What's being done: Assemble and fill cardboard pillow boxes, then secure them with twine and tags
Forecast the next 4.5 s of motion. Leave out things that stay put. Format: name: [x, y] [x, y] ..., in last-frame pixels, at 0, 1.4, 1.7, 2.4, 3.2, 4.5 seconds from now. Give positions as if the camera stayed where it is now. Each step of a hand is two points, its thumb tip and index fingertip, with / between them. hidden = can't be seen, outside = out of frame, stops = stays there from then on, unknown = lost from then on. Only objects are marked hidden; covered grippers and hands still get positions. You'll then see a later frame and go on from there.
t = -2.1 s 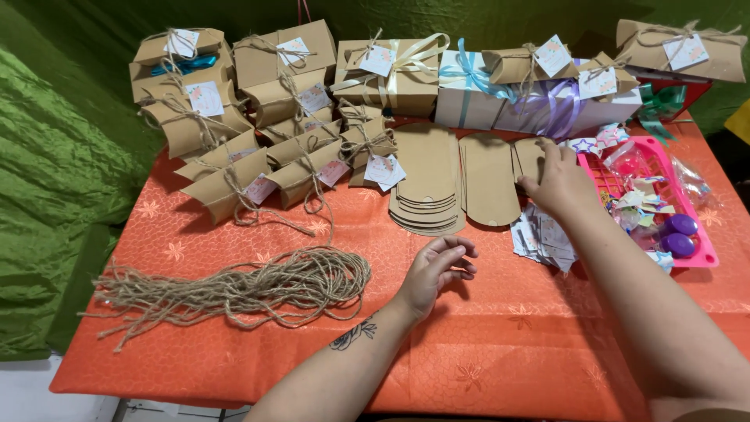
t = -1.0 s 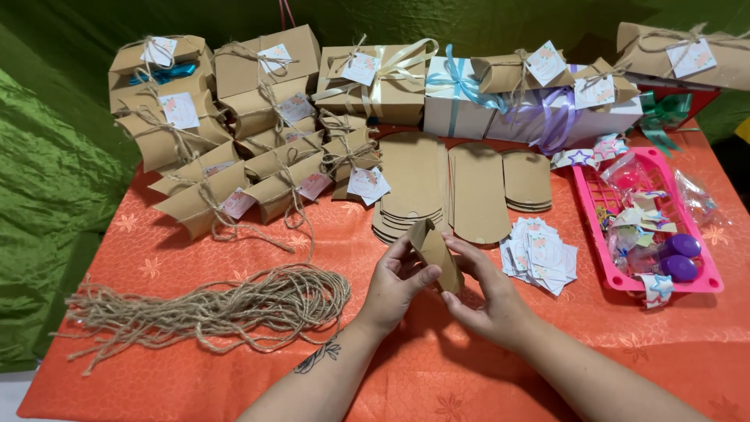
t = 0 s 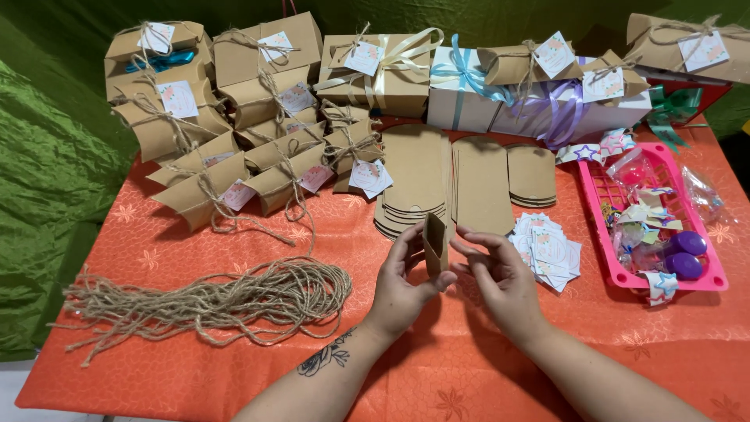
small kraft pillow box: [436, 247] [444, 276] [451, 272] [454, 276] [461, 257] [464, 277]
folded star sticker strip: [635, 215] [635, 215] [635, 215] [635, 215] [635, 215] [575, 193]
left hand: [459, 278]/[429, 222] [434, 257]/[465, 264] [462, 285]/[457, 244] [433, 244]/[475, 262] [470, 321]/[451, 228] [477, 315]/[465, 250]
right hand: [472, 259]/[465, 239] [472, 260]/[469, 242] [472, 264]/[466, 256] [480, 247]/[473, 244] [454, 278]/[470, 220] [586, 201]/[589, 169]

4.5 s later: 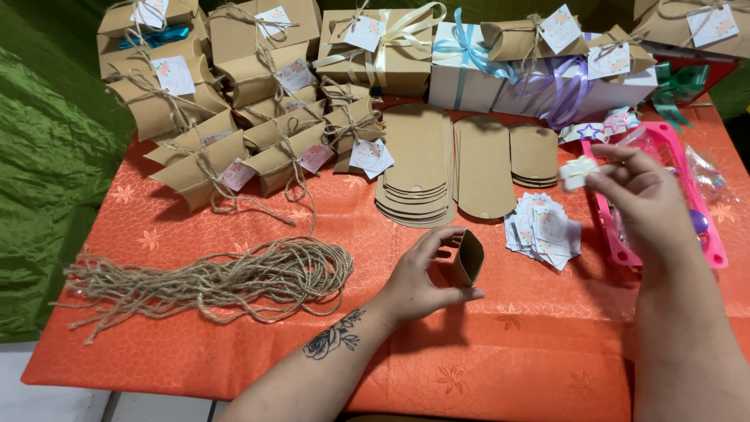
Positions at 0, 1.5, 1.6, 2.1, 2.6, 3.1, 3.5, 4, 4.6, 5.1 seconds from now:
small kraft pillow box: [465, 259] [446, 242] [444, 242] [456, 237] [455, 242] [454, 249] [455, 238] [455, 238] [453, 226] [455, 244]
folded star sticker strip: [578, 173] [454, 238] hidden hidden hidden hidden hidden hidden hidden hidden
left hand: [479, 295]/[467, 231] [466, 267]/[438, 215] [466, 266]/[436, 213] [455, 259]/[437, 222] [447, 239]/[442, 235] [447, 249]/[449, 237] [445, 235]/[452, 227] [448, 240]/[451, 231] [447, 241]/[455, 210] [440, 261]/[454, 237]
right hand: [589, 182]/[592, 150] [463, 258]/[478, 224] [458, 259]/[464, 233] [474, 246]/[466, 241] [465, 241]/[466, 220] [470, 245]/[456, 233] [470, 230]/[458, 221] [467, 236]/[459, 226] [473, 229]/[471, 216] [465, 262]/[467, 223]

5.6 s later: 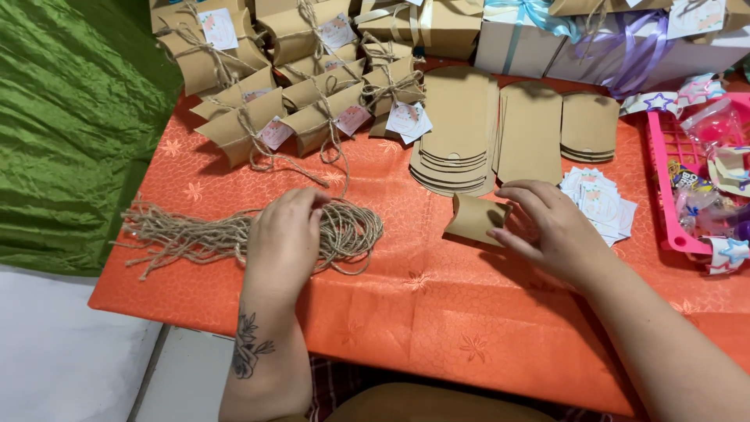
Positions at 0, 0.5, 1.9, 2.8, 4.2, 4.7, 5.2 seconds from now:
strand of jute twine: hidden hidden [399, 170] [574, 156] [589, 137] [544, 243] [505, 293]
left hand: [319, 217]/[327, 206] [340, 262]/[334, 241] [345, 199]/[351, 181] [451, 185]/[459, 196] [425, 189]/[429, 202] [389, 270]/[396, 276] [477, 243]/[489, 192]
right hand: [495, 229]/[498, 192] [481, 241]/[480, 214] [449, 149]/[442, 132] outside outside [653, 160]/[644, 139] [548, 195]/[539, 180]

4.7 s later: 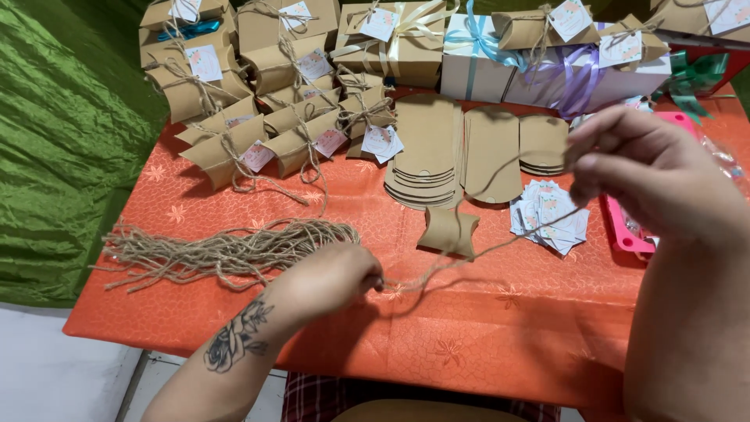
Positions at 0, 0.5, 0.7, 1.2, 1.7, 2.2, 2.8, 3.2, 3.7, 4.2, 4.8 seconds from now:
small kraft pillow box: [449, 232] [449, 232] [449, 232] [449, 232] [449, 232] [451, 234] [450, 224] [451, 224] [447, 223] [437, 215] [430, 211]
strand of jute twine: [504, 244] [474, 293] [426, 272] [418, 274] [421, 279] [422, 280] [423, 279] [424, 279] [428, 277] [438, 264] [438, 263]
left hand: [367, 279]/[374, 286] [446, 248]/[455, 202] [417, 200]/[427, 187] [417, 209]/[421, 208] [423, 224]/[418, 230] [426, 253]/[420, 237] [426, 224]/[430, 219] [432, 231]/[430, 203] [439, 236]/[443, 205] [443, 241]/[449, 232] [439, 233]/[445, 226]
right hand: [586, 165]/[576, 147] [505, 201]/[497, 188] [501, 204]/[498, 194] [489, 217]/[490, 215] [490, 235]/[494, 237] [478, 250]/[489, 244] [478, 241]/[477, 229] [478, 243]/[478, 203] [459, 237]/[453, 213] [459, 233]/[451, 228] [441, 240]/[440, 225]

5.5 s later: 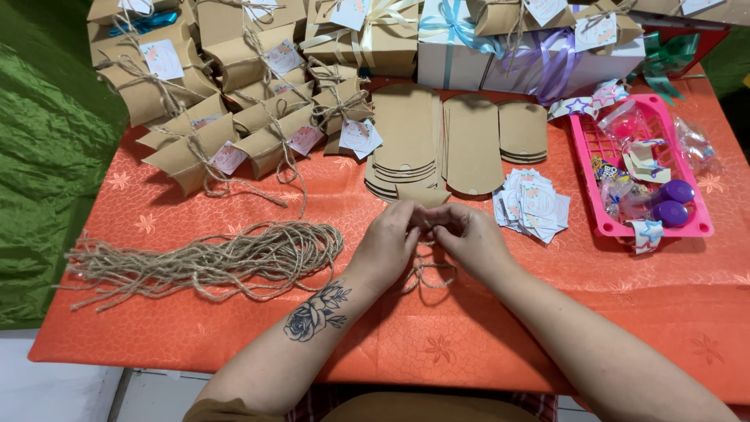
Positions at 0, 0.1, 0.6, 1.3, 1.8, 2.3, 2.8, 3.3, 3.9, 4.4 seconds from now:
small kraft pillow box: [422, 205] [421, 208] [419, 220] [423, 213] [425, 207] [436, 207] [438, 204] [437, 211] [434, 215] [426, 219]
strand of jute twine: [422, 264] [420, 262] [418, 259] [424, 251] [421, 238] [428, 206] [436, 198] [433, 203] [431, 207] [425, 212]
left hand: [418, 233]/[422, 217] [416, 230]/[422, 217] [416, 223]/[408, 223] [418, 223]/[416, 220] [400, 208]/[403, 202] [410, 219]/[412, 209] [409, 207]/[412, 211] [412, 220]/[418, 219] [415, 224]/[412, 226] [407, 228]/[406, 191]
right hand: [434, 230]/[421, 214] [438, 227]/[426, 208] [442, 226]/[430, 214] [443, 215]/[437, 222] [450, 204]/[444, 215] [461, 205]/[450, 198] [440, 218]/[435, 206] [433, 220]/[433, 206] [436, 227]/[419, 200] [429, 219]/[422, 210]

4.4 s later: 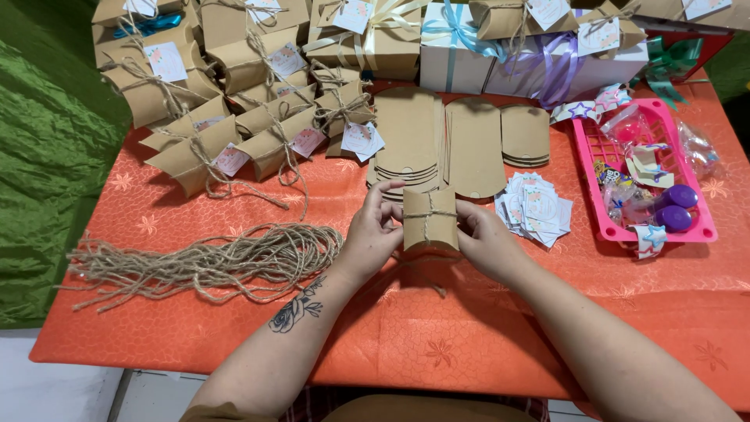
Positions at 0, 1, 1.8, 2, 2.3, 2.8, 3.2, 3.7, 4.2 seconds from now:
small kraft pillow box: [429, 222] [435, 227] [414, 244] stops
strand of jute twine: [428, 215] [432, 231] [462, 229] [464, 217] [472, 197] [455, 224] [453, 231] [445, 250] [444, 267]
white floral gift tag: hidden hidden hidden hidden hidden hidden [544, 203] [537, 206] [460, 234]
left hand: [410, 230]/[409, 194] [435, 260]/[425, 192] [419, 258]/[409, 220] [418, 258]/[407, 220] [418, 258]/[408, 221] [442, 247]/[446, 236] [433, 238]/[441, 230] [432, 236]/[437, 222] [445, 242]/[446, 240]
right hand: [432, 222]/[424, 212] [457, 229]/[458, 178] [481, 202]/[481, 197] [496, 192]/[483, 187] [503, 190]/[488, 166] [440, 256]/[453, 277] [544, 222]/[540, 190] [526, 211]/[546, 217] [454, 231]/[458, 239]

